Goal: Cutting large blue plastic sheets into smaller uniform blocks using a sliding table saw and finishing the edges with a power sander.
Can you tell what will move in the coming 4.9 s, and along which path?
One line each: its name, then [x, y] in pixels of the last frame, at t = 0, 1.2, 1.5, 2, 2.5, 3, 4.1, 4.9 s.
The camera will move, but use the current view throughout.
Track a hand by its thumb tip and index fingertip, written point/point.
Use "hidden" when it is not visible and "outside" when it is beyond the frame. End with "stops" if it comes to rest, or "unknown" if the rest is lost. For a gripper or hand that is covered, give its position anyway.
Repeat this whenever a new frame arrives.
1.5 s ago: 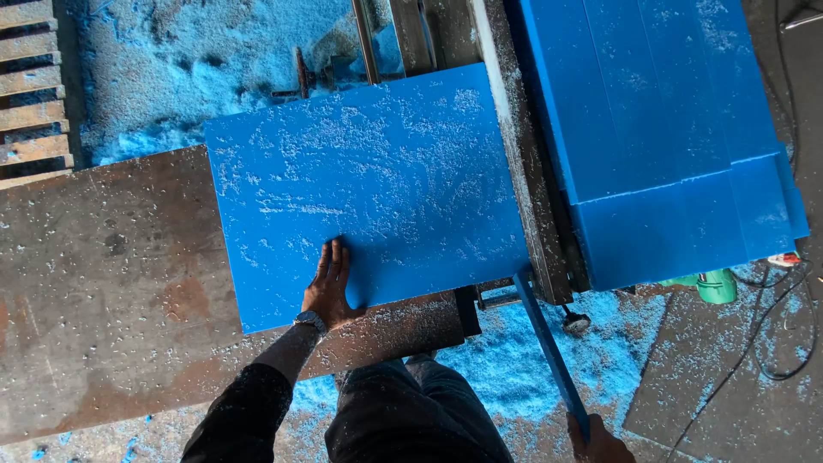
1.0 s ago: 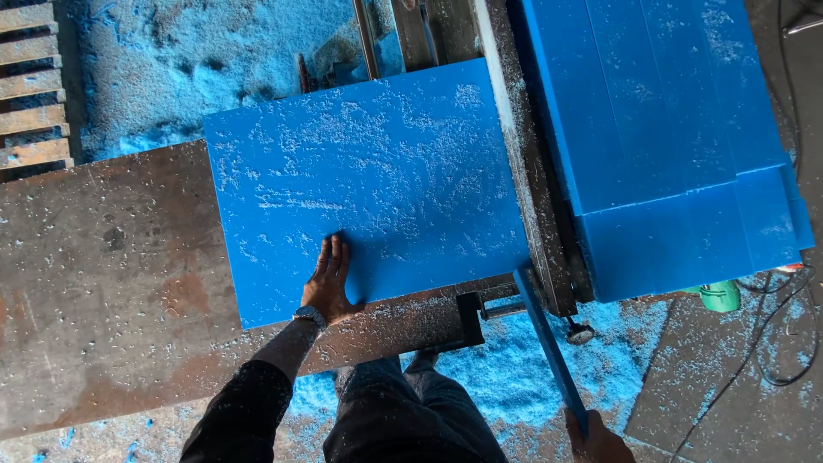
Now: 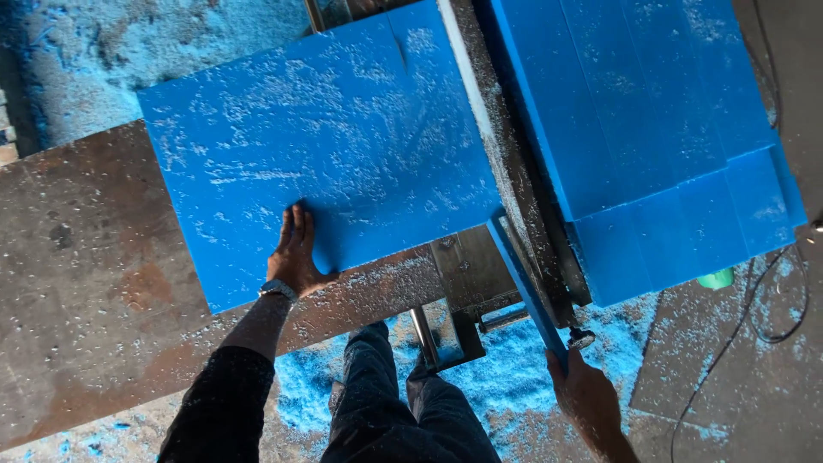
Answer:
large blue plastic sheet: [321, 152] [285, 53] [284, 35] [256, 17] [253, 24] [242, 20] [269, 46] [264, 65]
blue plastic push stick: [529, 293] [494, 207] [484, 195] [477, 162] [462, 103] [308, 220] stops
cut blue plastic strip: hidden hidden hidden outside outside outside outside [397, 41]
rusty metal sliding saw table: [129, 277] [61, 92] [71, 67] [77, 51] [82, 25] outside [27, 8] outside
left hand: [336, 273]/[307, 214] [299, 167]/[269, 105] [295, 153]/[264, 89] [291, 135]/[259, 72] [286, 119]/[247, 66] [246, 26]/outside outside outside
right hand: [548, 361]/[566, 376] [496, 240]/[514, 255] [487, 224]/[501, 241] [483, 184]/[501, 199] [464, 114]/[476, 139] [305, 33]/[326, 29] outside [388, 86]/[423, 62]

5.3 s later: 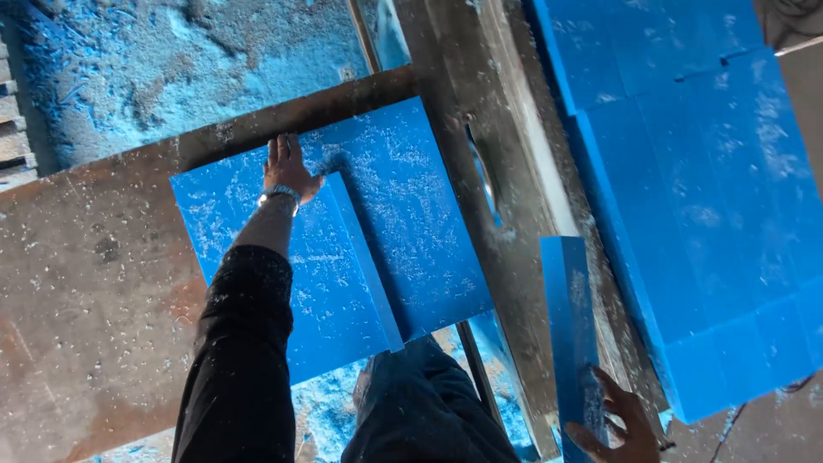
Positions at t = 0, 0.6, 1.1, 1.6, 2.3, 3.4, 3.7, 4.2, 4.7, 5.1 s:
large blue plastic sheet: [337, 242] [376, 291] [357, 333] [351, 333] [349, 341] [349, 341] [357, 361] [381, 332] [375, 356] [396, 333]
cut blue plastic strip: [574, 360] outside [747, 440] [749, 308] [771, 303] [776, 319] [765, 300] stops
rusty metal sliding saw table: [154, 289] [183, 361] [178, 414] stops
left hand: [318, 177]/[288, 137] [392, 316]/[368, 285] [383, 362]/[354, 326] [374, 366]/[346, 344] [377, 368]/[350, 346] [376, 377]/[349, 353] [386, 391]/[359, 365] [270, 377]/[245, 361] [268, 384]/[253, 376] [291, 358]/[273, 345]
right hand: [570, 432]/[596, 376] outside [743, 442]/[776, 430] [758, 295]/[792, 314] [798, 303]/[820, 306] [755, 330]/[735, 336] [812, 357]/[792, 347] [515, 436]/[510, 460] [503, 423]/[500, 442] [522, 412]/[517, 434]

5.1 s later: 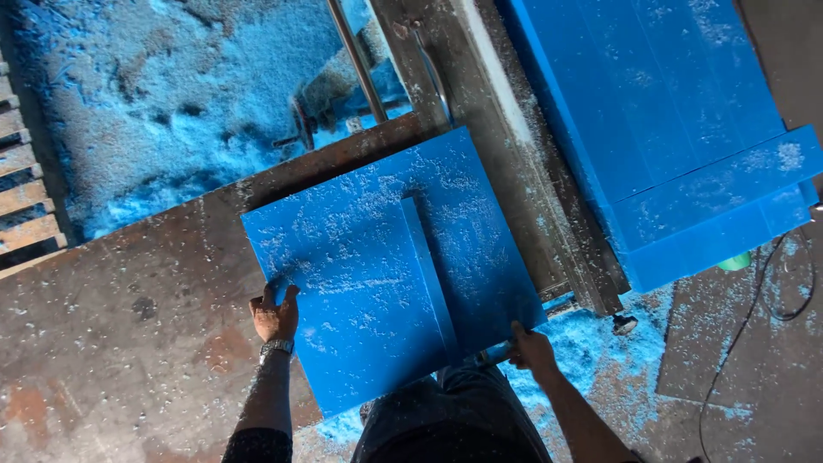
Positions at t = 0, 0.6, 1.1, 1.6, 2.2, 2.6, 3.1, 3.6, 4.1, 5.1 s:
large blue plastic sheet: [392, 268] [391, 258] [390, 265] [392, 264] [406, 275] [447, 258] [448, 254] [450, 246] [426, 232] [435, 229]
blue plastic push stick: [431, 279] [431, 279] [431, 279] [431, 279] [431, 279] [431, 279] [431, 279] [488, 253] [598, 367] [639, 384]
left hand: [294, 288]/[277, 281] [267, 357]/[263, 365] [275, 356]/[263, 348] [277, 300]/[264, 305] [298, 292]/[290, 306] [345, 276]/[332, 282] [349, 273]/[335, 280] [449, 343]/[424, 300] [446, 349]/[426, 301] [449, 345]/[431, 297]
right hand: [516, 326]/[513, 347] [484, 150]/[502, 129] [549, 311]/[553, 325] [512, 227]/[508, 215] [542, 321]/[534, 341] [579, 299]/[571, 318] [579, 292]/[574, 311] [488, 329]/[509, 313] [624, 433]/[625, 424] [650, 446]/[661, 448]

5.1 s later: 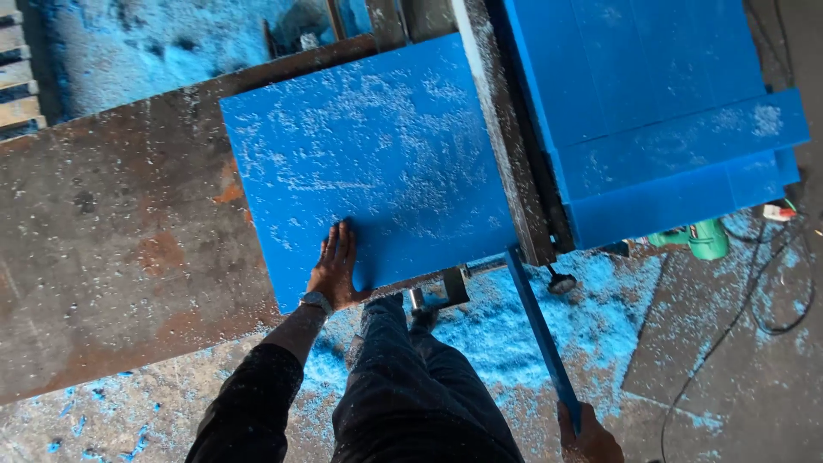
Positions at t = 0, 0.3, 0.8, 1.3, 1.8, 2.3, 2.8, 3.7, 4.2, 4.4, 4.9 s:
large blue plastic sheet: [373, 174] [372, 171] [369, 167] [358, 146] [332, 86] [316, 25] [316, 4] outside outside outside outside
blue plastic push stick: [544, 334] [541, 331] [539, 328] [531, 305] [509, 243] [493, 188] [497, 169] [482, 134] [492, 102] [453, 104] [304, 71]
rusty metal sliding saw table: [135, 231] [137, 231] [134, 226] [126, 203] [103, 140] [97, 62] [105, 39] [98, 17] [119, 32] [106, 13] outside
left hand: [371, 287]/[353, 232] [370, 286]/[351, 230] [366, 279]/[348, 224] [357, 261]/[338, 205] [336, 208]/[313, 147] [320, 153]/[298, 89] [324, 131]/[301, 68] [315, 103]/[289, 40] [303, 95]/[273, 45] [299, 73]/[269, 32] [275, 27]/outside
right hand: [561, 411]/[574, 416] [559, 410]/[569, 414] [555, 407]/[565, 406] [548, 380]/[561, 384] [524, 308]/[538, 317] [499, 238]/[520, 230] [505, 211]/[520, 215] [481, 155]/[500, 163] [487, 109]/[503, 117] [455, 98]/[469, 99] outside

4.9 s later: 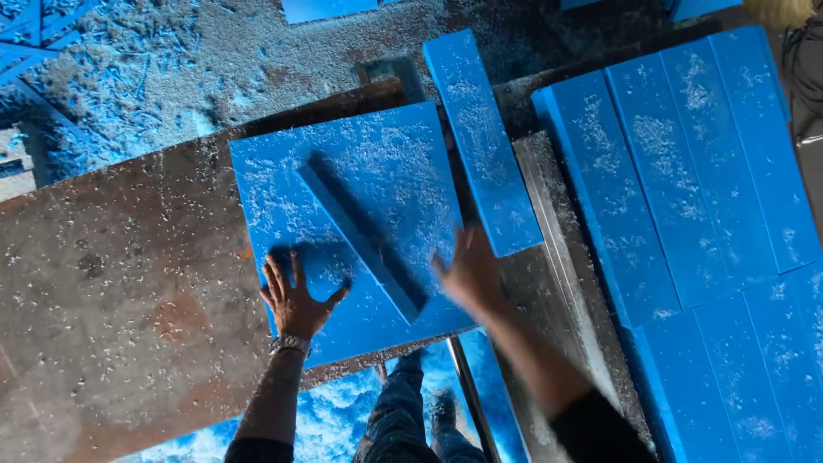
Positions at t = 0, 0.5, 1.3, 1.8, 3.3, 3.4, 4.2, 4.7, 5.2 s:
large blue plastic sheet: [354, 231] [372, 229] [369, 270] [378, 294] [362, 378] [362, 375] [369, 378] [378, 402] [394, 441]
cut blue plastic strip: [482, 141] [501, 147] [651, 338] outside outside outside outside stops
rusty metal sliding saw table: [154, 296] [149, 260] [164, 360] [156, 416] outside stops
left hand: [348, 292]/[293, 248] [350, 286]/[287, 247] [350, 335]/[283, 313] [344, 353]/[280, 328] outside/[291, 460] outside/[298, 462] outside outside outside
right hand: [435, 252]/[454, 226] [477, 163]/[514, 111] [630, 398]/[674, 315] outside outside outside outside outside outside

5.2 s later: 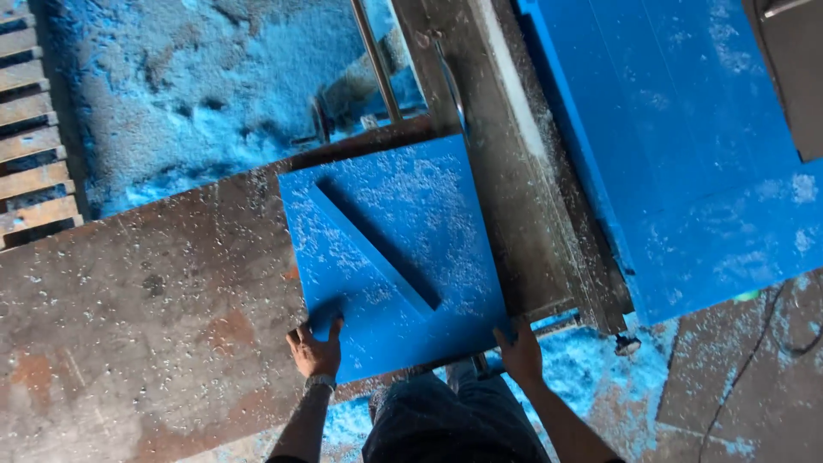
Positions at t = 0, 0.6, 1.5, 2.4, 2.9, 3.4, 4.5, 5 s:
large blue plastic sheet: [396, 257] [416, 295] [462, 254] [473, 267] [472, 248] [471, 239] [479, 238] [480, 240]
blue plastic push stick: [372, 251] [372, 251] [372, 251] [372, 251] [372, 251] [372, 251] [648, 394] [673, 392]
left hand: [339, 321]/[309, 323] [355, 328]/[339, 324] [399, 287]/[377, 289] [394, 290]/[381, 284] [396, 265]/[383, 262] [398, 266]/[387, 259] [494, 352]/[460, 305] [487, 353]/[463, 307]
right hand: [496, 336]/[510, 327] [543, 351]/[539, 367] [535, 228]/[553, 205] [577, 319]/[570, 346] [574, 309]/[564, 326] [558, 324]/[559, 309] outside [690, 458]/outside

